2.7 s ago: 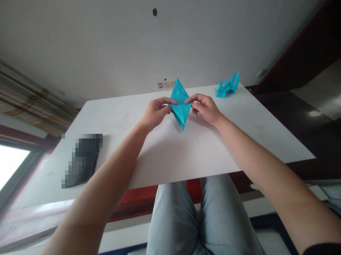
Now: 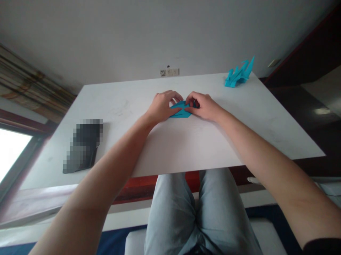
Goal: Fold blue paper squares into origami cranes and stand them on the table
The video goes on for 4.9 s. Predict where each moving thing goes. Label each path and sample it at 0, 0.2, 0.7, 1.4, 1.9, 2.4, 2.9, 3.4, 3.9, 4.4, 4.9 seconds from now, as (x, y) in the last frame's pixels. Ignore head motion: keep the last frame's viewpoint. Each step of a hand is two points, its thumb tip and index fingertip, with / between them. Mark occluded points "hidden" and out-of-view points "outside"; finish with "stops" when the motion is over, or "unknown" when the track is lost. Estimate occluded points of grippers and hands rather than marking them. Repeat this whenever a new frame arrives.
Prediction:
partly folded blue origami paper: (182, 110) (184, 110) (186, 110) (187, 112) (187, 112) (186, 109) (186, 103) (187, 90) (191, 89) (188, 94) (186, 88)
left hand: (180, 109)/(182, 102) (182, 108)/(182, 107) (182, 112)/(183, 109) (183, 113)/(181, 107) (183, 113)/(178, 106) (184, 108)/(178, 101) (186, 105)/(176, 104) (189, 90)/(177, 96) (192, 91)/(188, 101) (194, 99)/(186, 106) (192, 92)/(187, 100)
right hand: (184, 110)/(186, 105) (186, 109)/(185, 100) (187, 104)/(188, 105) (187, 104)/(190, 105) (188, 106)/(193, 108) (186, 103)/(192, 103) (190, 92)/(193, 86) (187, 92)/(188, 96) (193, 87)/(194, 92) (191, 90)/(194, 98) (186, 98)/(190, 98)

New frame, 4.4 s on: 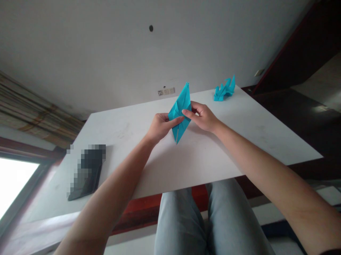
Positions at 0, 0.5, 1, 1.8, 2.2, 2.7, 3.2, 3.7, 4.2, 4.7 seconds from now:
partly folded blue origami paper: (180, 113) (178, 109) (179, 113) (182, 111) (182, 111) (181, 106) (180, 105) (181, 106) (183, 113) (183, 121)
left hand: (186, 117)/(180, 123) (183, 112)/(181, 118) (183, 112)/(178, 115) (180, 114)/(172, 113) (183, 114)/(173, 116) (182, 117)/(178, 114) (185, 116)/(178, 113) (185, 118)/(176, 118) (169, 121)/(175, 116) (174, 126)/(179, 124)
right hand: (182, 111)/(186, 116) (178, 118)/(183, 116) (178, 119)/(178, 119) (180, 116)/(184, 118) (181, 115)/(186, 118) (181, 111)/(184, 116) (181, 112)/(186, 118) (184, 107)/(188, 110) (187, 116)/(188, 99) (185, 123)/(186, 121)

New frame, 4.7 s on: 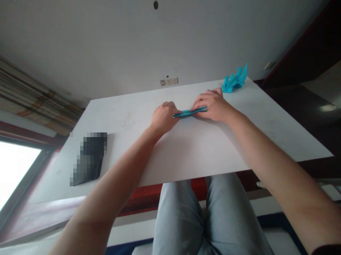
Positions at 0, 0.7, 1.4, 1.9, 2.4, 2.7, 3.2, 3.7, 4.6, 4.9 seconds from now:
left hand: (178, 117)/(183, 115) (172, 120)/(181, 115) (182, 118)/(183, 117) (183, 117)/(185, 113) (184, 117)/(187, 115) (184, 117)/(186, 117) (184, 117)/(185, 116) (183, 117)/(186, 117) (180, 117)/(184, 115) (185, 120)/(186, 118)

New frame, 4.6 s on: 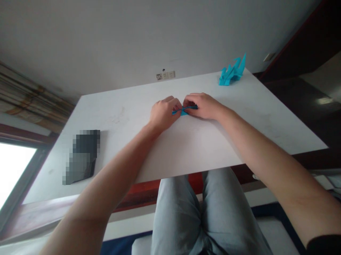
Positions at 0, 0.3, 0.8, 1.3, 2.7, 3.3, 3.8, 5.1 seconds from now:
partly folded blue origami paper: (184, 110) (184, 111) (185, 108) (182, 97) (182, 93) (183, 99) (186, 101) (181, 96)
left hand: (176, 112)/(180, 110) (181, 115)/(183, 113) (182, 115)/(179, 110) (180, 100)/(176, 102) (180, 92)/(173, 87) (178, 95)/(181, 90) (183, 94)/(181, 93) (180, 100)/(179, 94)
right hand: (186, 111)/(185, 110) (185, 115)/(185, 112) (186, 110)/(187, 91) (183, 97)/(195, 77) (182, 93)/(185, 82) (187, 90)/(184, 90) (186, 93)/(185, 92) (182, 99)/(183, 94)

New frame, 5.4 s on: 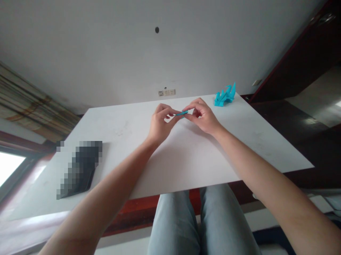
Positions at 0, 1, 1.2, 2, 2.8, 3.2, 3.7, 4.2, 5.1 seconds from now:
left hand: (183, 115)/(180, 114) (180, 110)/(172, 115) (184, 115)/(175, 120) (192, 125)/(181, 128) (182, 112)/(175, 117) (184, 115)/(178, 118) (184, 115)/(175, 117) (184, 115)/(176, 117) (181, 112)/(173, 110)
right hand: (182, 115)/(183, 113) (184, 111)/(188, 114) (190, 104)/(194, 110) (190, 102)/(185, 114) (184, 112)/(188, 108) (183, 114)/(188, 114) (183, 113)/(184, 117) (180, 120)/(182, 116) (185, 113)/(187, 111)

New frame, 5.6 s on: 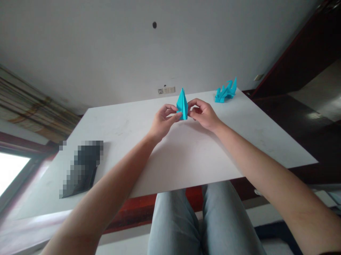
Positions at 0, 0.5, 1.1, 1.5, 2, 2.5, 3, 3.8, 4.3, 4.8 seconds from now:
partly folded blue origami paper: (182, 106) (180, 106) (182, 104) (182, 103) (181, 109) (182, 109) (184, 104) (181, 110) (181, 113) (181, 113)
left hand: (184, 114)/(174, 111) (185, 115)/(172, 107) (183, 114)/(174, 104) (183, 113)/(176, 111) (183, 112)/(177, 112) (184, 117)/(173, 111) (182, 120)/(179, 110) (181, 114)/(174, 109) (178, 107)/(180, 111) (183, 115)/(175, 105)
right hand: (183, 111)/(189, 109) (181, 114)/(186, 110) (182, 112)/(188, 100) (182, 115)/(186, 96) (183, 112)/(183, 107) (182, 117)/(182, 105) (179, 118)/(184, 102) (181, 116)/(185, 107) (186, 107)/(185, 111) (182, 117)/(186, 99)

